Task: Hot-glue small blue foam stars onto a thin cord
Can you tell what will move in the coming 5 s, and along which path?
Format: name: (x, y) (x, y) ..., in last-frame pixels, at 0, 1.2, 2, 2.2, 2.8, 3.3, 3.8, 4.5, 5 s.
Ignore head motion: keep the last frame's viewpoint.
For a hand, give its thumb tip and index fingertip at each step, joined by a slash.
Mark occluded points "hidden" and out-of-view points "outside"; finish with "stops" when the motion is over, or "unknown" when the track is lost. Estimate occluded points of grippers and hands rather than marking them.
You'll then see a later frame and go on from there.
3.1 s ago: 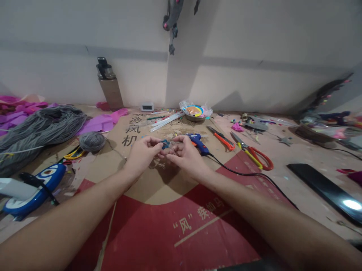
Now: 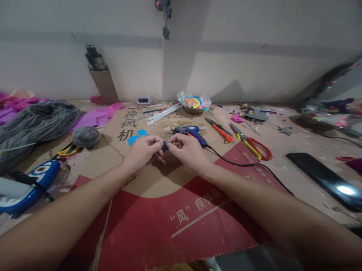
small blue foam star wrapped with grey yarn: (165, 146) (168, 144) (166, 147) (165, 146) (152, 132) stops
blue hot glue gun: (191, 132) (191, 132) (191, 132) (191, 132) (185, 130) (186, 120) (172, 125) (171, 129) (172, 129)
left hand: (166, 143)/(164, 146) (168, 144)/(167, 147) (166, 145)/(164, 146) (164, 143)/(162, 146) (152, 132)/(151, 132) (150, 132)/(148, 134) stops
right hand: (169, 145)/(169, 145) (171, 141)/(176, 145) (170, 142)/(172, 144) (170, 143)/(172, 144) (189, 132)/(195, 133) (186, 135)/(186, 128) (177, 139)/(174, 132) (176, 142)/(174, 140) (177, 141)/(174, 138)

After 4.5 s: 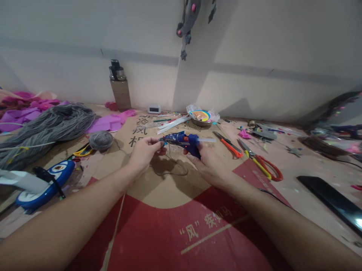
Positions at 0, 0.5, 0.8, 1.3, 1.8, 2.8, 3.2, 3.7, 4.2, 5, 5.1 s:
small blue foam star wrapped with grey yarn: (163, 142) (163, 141) (162, 140) (162, 139) (162, 140) (173, 145) (176, 147) (177, 150) (176, 153) (179, 149) (178, 150)
blue hot glue gun: (188, 141) (189, 140) (189, 139) (191, 139) (189, 141) (194, 142) (205, 144) stops
left hand: (166, 141)/(161, 142) (165, 141)/(160, 142) (164, 140)/(159, 141) (164, 140)/(159, 141) (165, 141)/(160, 142) (173, 145)/(172, 143) (178, 147)/(176, 145) (179, 149)/(176, 149) (178, 151)/(175, 151) (182, 153)/(179, 149) (181, 151)/(177, 149)
right hand: (189, 153)/(186, 150) (190, 152)/(187, 149) (189, 152)/(187, 148) (190, 152)/(188, 147) (189, 152)/(185, 145) (188, 147)/(194, 141) (182, 150)/(182, 145) (183, 148)/(183, 152) stops

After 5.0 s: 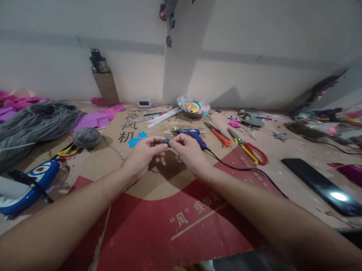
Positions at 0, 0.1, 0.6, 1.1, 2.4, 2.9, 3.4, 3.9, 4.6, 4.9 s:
small blue foam star wrapped with grey yarn: (167, 142) (166, 143) (160, 144) (159, 144) (164, 153) (161, 154) (159, 142) (161, 140) stops
left hand: (170, 145)/(167, 142) (168, 144)/(166, 142) (163, 144)/(157, 146) (163, 148)/(160, 148) (167, 159)/(167, 161) (164, 158)/(165, 161) (163, 143)/(161, 145) (163, 139)/(160, 139) (163, 140)/(163, 139) (166, 144)/(166, 141)
right hand: (170, 141)/(173, 146) (168, 142)/(172, 147) (164, 150)/(165, 144) (167, 144)/(168, 147) (169, 152)/(166, 153) (167, 152)/(166, 153) (168, 146)/(167, 143) (167, 139)/(167, 143) (162, 136)/(166, 139) (166, 137)/(170, 140)

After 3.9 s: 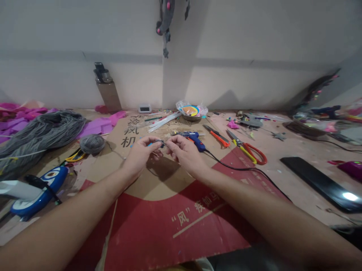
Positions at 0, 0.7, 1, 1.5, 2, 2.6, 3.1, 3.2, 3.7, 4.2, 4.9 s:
small blue foam star wrapped with grey yarn: (161, 144) (161, 143) (163, 144) (166, 146) (156, 141) (157, 138) (156, 138) (157, 138) (150, 136) (150, 136) (154, 137)
blue hot glue gun: (192, 138) (192, 138) (192, 138) (192, 138) (192, 138) (192, 138) (189, 137) (189, 137) (186, 125) (179, 129) (184, 139)
left hand: (164, 143)/(161, 142) (163, 143)/(163, 142) (166, 147)/(166, 144) (166, 145)/(166, 145) (156, 140)/(155, 140) (156, 139)/(155, 136) (156, 139)/(153, 137) (156, 139)/(154, 138) (151, 136)/(148, 138) (152, 136)/(148, 137) (157, 140)/(152, 141)
right hand: (167, 142)/(167, 146) (163, 140)/(166, 142) (166, 141)/(170, 143) (167, 144)/(170, 147) (163, 145)/(163, 142) (154, 166)/(156, 168) (196, 143)/(201, 144) (196, 144)/(199, 143) (185, 136)/(186, 134) (179, 141)/(177, 130) (185, 139)/(188, 136)

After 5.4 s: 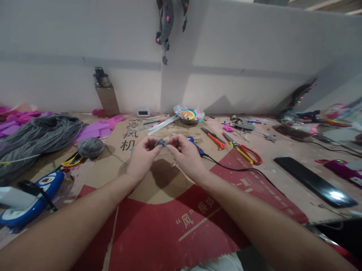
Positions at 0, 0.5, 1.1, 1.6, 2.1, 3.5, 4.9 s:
small blue foam star wrapped with grey yarn: (161, 143) (166, 147) (166, 150) stops
left hand: (163, 146)/(160, 143) (168, 148)/(168, 146) (169, 145)/(166, 147) (167, 145)/(164, 147) (170, 149)/(167, 150) (170, 147)/(168, 147) (169, 150)/(168, 150)
right hand: (167, 146)/(168, 144) (170, 144)/(171, 144) (170, 146)/(169, 144) (169, 147)/(170, 148) (170, 150)/(170, 150) (173, 148)/(170, 149) (171, 150)/(172, 152)

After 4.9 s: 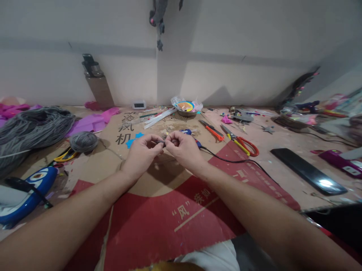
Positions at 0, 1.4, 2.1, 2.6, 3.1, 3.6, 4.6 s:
small blue foam star wrapped with grey yarn: (163, 144) (159, 142) (155, 136) (150, 134) stops
blue hot glue gun: (188, 134) (188, 134) (184, 137) (180, 117) (178, 124) stops
left hand: (164, 144)/(164, 143) (159, 139)/(158, 141) (153, 136)/(151, 136) (149, 134)/(146, 135) stops
right hand: (167, 143)/(167, 146) (166, 141)/(166, 144) (188, 143)/(190, 143) (179, 134)/(179, 125) (179, 136)/(176, 121) stops

